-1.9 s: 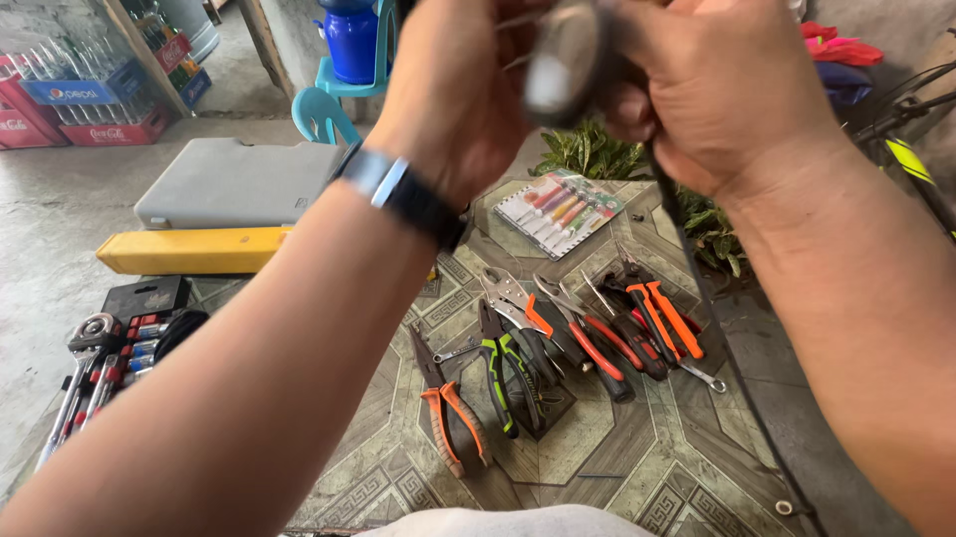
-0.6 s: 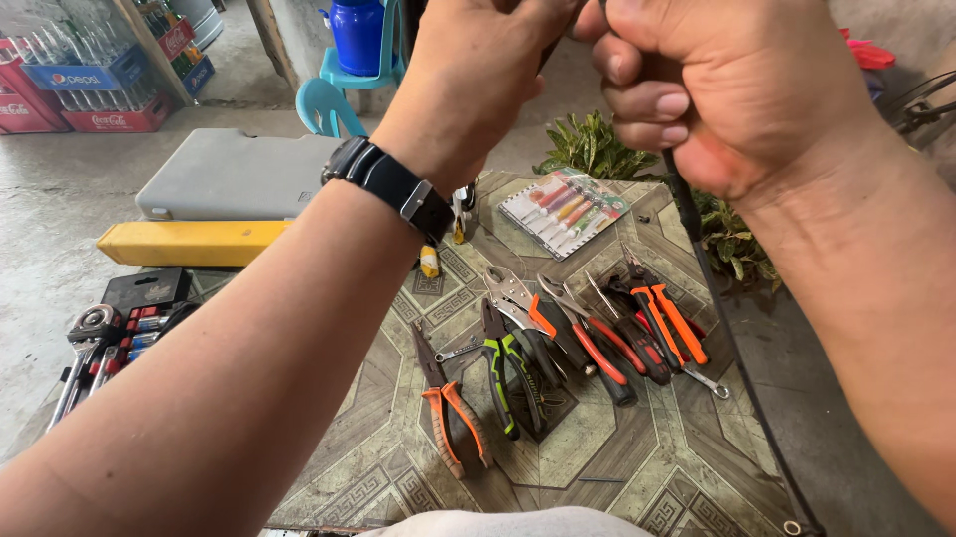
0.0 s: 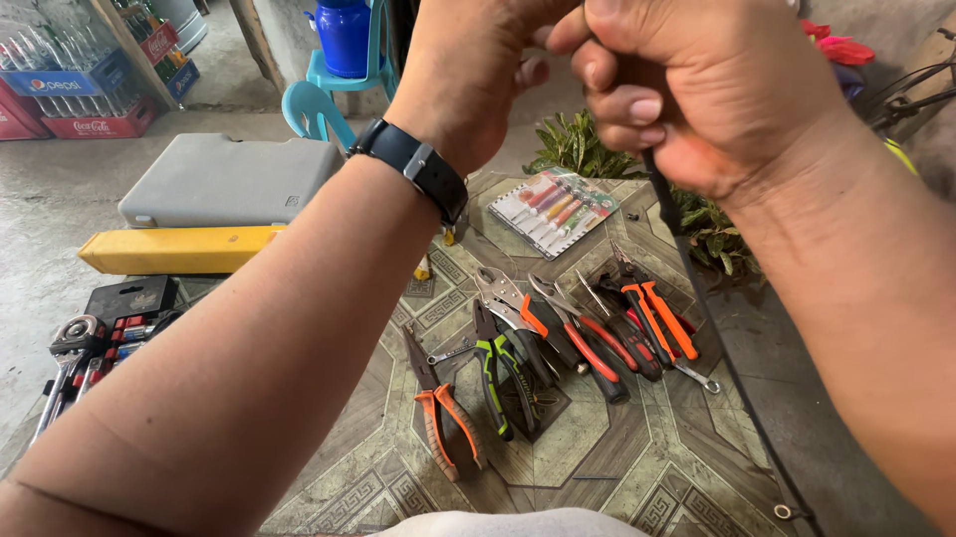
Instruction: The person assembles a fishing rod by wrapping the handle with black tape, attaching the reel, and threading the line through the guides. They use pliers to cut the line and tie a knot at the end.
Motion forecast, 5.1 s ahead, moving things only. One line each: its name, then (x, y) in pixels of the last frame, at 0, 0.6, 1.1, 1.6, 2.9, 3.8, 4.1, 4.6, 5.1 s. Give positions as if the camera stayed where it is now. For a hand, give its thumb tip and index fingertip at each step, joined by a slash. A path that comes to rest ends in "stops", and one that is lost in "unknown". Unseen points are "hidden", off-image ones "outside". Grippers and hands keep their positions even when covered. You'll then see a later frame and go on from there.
roll of black tape: hidden (646, 22) (524, 64) hidden hidden (644, 43) (569, 64) (560, 89) (589, 62)
fishing rod with red reel: (705, 306) (713, 301) (699, 303) (722, 302) (696, 294) (721, 301) (716, 310) (728, 307) (713, 314)
left hand: outside/(557, 4) outside (575, 3)/(573, 14) unknown
right hand: (606, 6)/(581, 43) outside/(599, 21) (581, 29)/(578, 42) (601, 17)/(601, 27) (622, 10)/(608, 50) (626, 65)/(618, 51) (605, 67)/(600, 85) (658, 36)/(644, 73) (648, 52)/(627, 80)

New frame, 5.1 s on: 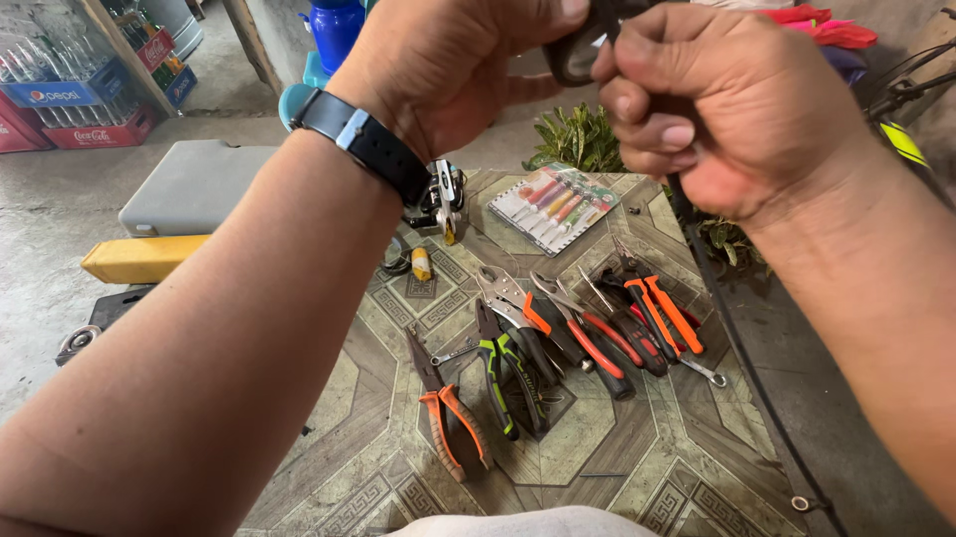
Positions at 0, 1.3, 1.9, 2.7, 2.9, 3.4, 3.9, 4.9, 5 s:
roll of black tape: (580, 49) (542, 84) (501, 114) (449, 151) (450, 162) (471, 168) (460, 174) (445, 182) (429, 190)
fishing rod with red reel: (719, 306) (668, 328) (683, 343) (641, 333) (639, 325) (633, 326) (634, 336) (696, 341) (692, 343)
orange and black shears: (654, 303) (654, 303) (654, 303) (654, 303) (654, 303) (654, 303) (654, 303) (684, 234) (714, 202)
left hand: (576, 4)/outside (556, 27)/(554, 36) (530, 61)/(524, 70) (453, 95)/(463, 125) (443, 114)/(463, 139) (486, 104)/(481, 125) (472, 115)/(470, 141) (494, 124)/(488, 133) (484, 140)/(481, 137)
right hand: (641, 35)/(620, 66) (581, 202)/(575, 195) (612, 249)/(603, 234) (507, 152)/(496, 145) (499, 134)/(495, 140) (502, 134)/(497, 143) (689, 182)/(685, 187) (678, 281)/(676, 272) (703, 281)/(695, 271)

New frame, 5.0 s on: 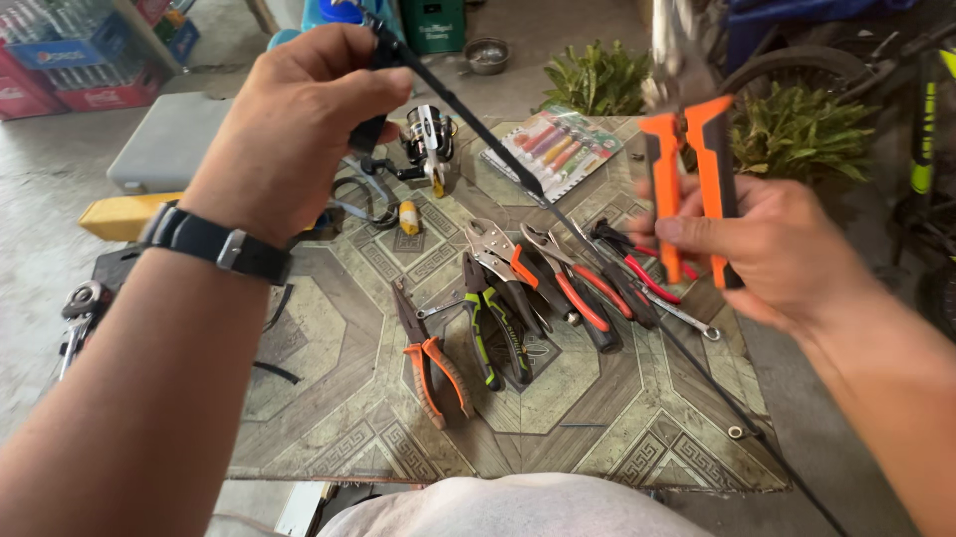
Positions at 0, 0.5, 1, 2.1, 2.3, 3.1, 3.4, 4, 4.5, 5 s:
roll of black tape: (366, 134) (381, 88) (422, 83) (418, 95) (418, 95) (397, 99) (364, 126) (337, 139) (328, 137) (298, 251)
fishing rod with red reel: (629, 294) (587, 311) (587, 277) (577, 273) stops
orange and black shears: (689, 142) (516, 172) (505, 255) (453, 271) (425, 286) (458, 261) (429, 240) (385, 190) (404, 174) (444, 361)
left hand: (405, 71)/(406, 69) (410, 95)/(410, 70) (430, 94)/(421, 48) (464, 315)/(457, 322) (458, 315)/(455, 326) (357, 69)/(391, 42) (359, 90)/(379, 93) (331, 106)/(356, 99) (338, 101)/(363, 92) (325, 224)/(341, 223)
right hand: (676, 233)/(670, 222) (545, 248)/(531, 247) (541, 315)/(537, 318) (507, 274)/(509, 313) (479, 281)/(490, 289) (462, 322)/(506, 243) (434, 288)/(479, 227) (424, 242)/(444, 197) (446, 225)/(465, 187) (448, 370)/(463, 347)

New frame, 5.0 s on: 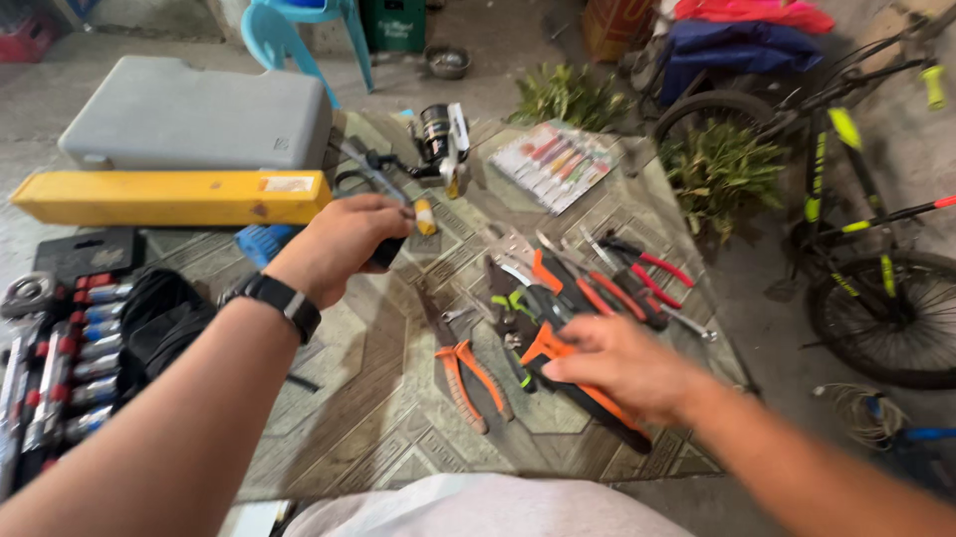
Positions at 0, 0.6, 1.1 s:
roll of black tape: (385, 251) (386, 307) (386, 354)
orange and black shears: (560, 362) (499, 356) (516, 366)
left hand: (408, 224)/(413, 224) (425, 321)/(400, 295) (569, 33)/(576, 35)
right hand: (551, 372)/(545, 350) (492, 383)/(526, 354) (608, 143)/(621, 124)

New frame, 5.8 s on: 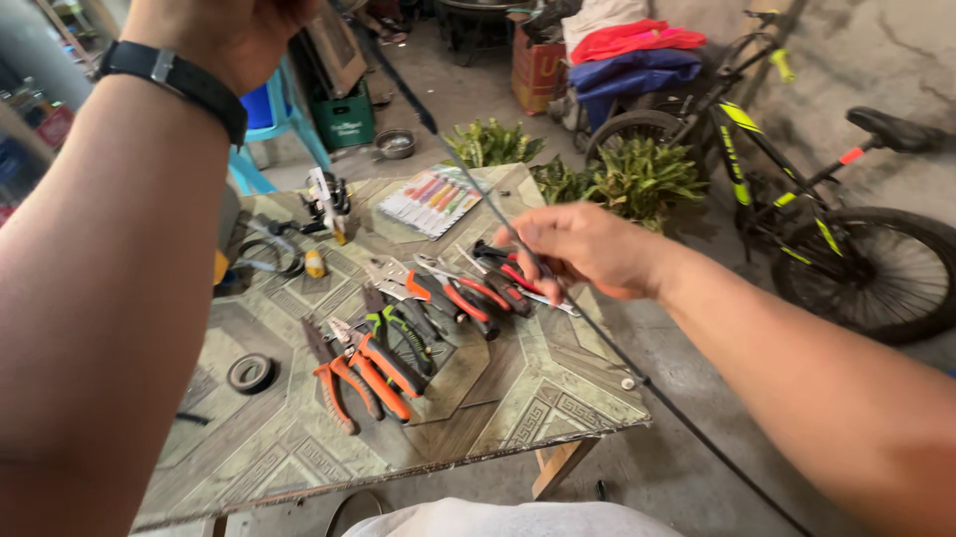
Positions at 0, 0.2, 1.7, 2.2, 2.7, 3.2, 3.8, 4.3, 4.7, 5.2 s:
fishing rod with red reel: (556, 285) (596, 226) (721, 96) (719, 112) (604, 222) (661, 239) (737, 336) (753, 302) (842, 334) (790, 302)
right hand: (527, 232)/(504, 249) (526, 172)/(522, 195) (644, 84)/(648, 108) (638, 87)/(641, 114) (538, 164)/(539, 192) (626, 177)/(614, 184) (773, 266)/(765, 255) (852, 453)/(855, 455) (770, 237)/(775, 242) (651, 63)/(642, 84)

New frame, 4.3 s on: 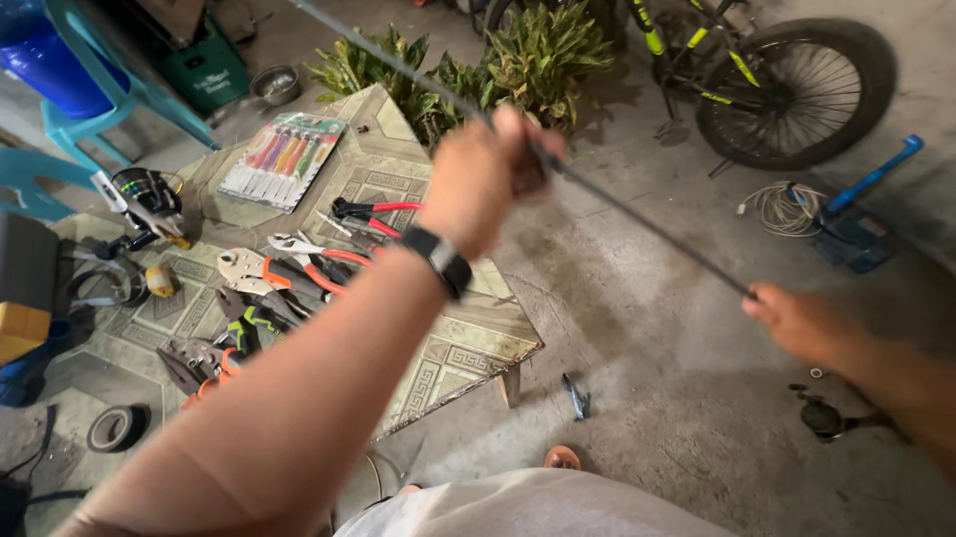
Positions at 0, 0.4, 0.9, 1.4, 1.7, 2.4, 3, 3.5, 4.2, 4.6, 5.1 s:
fishing rod with red reel: (612, 200) (685, 217) (619, 204) (623, 230) (612, 271) (599, 214) (512, 237) (468, 279) (459, 265) (465, 261) (479, 242)
right hand: (745, 309)/(750, 307) (594, 131)/(606, 133) outside (642, 228)/(635, 259) (699, 364)/(693, 408) (511, 137)/(531, 170) (418, 153)/(445, 175) (453, 318)/(476, 282) (433, 287)/(438, 277) (435, 281)/(438, 270) (430, 243)/(447, 242)

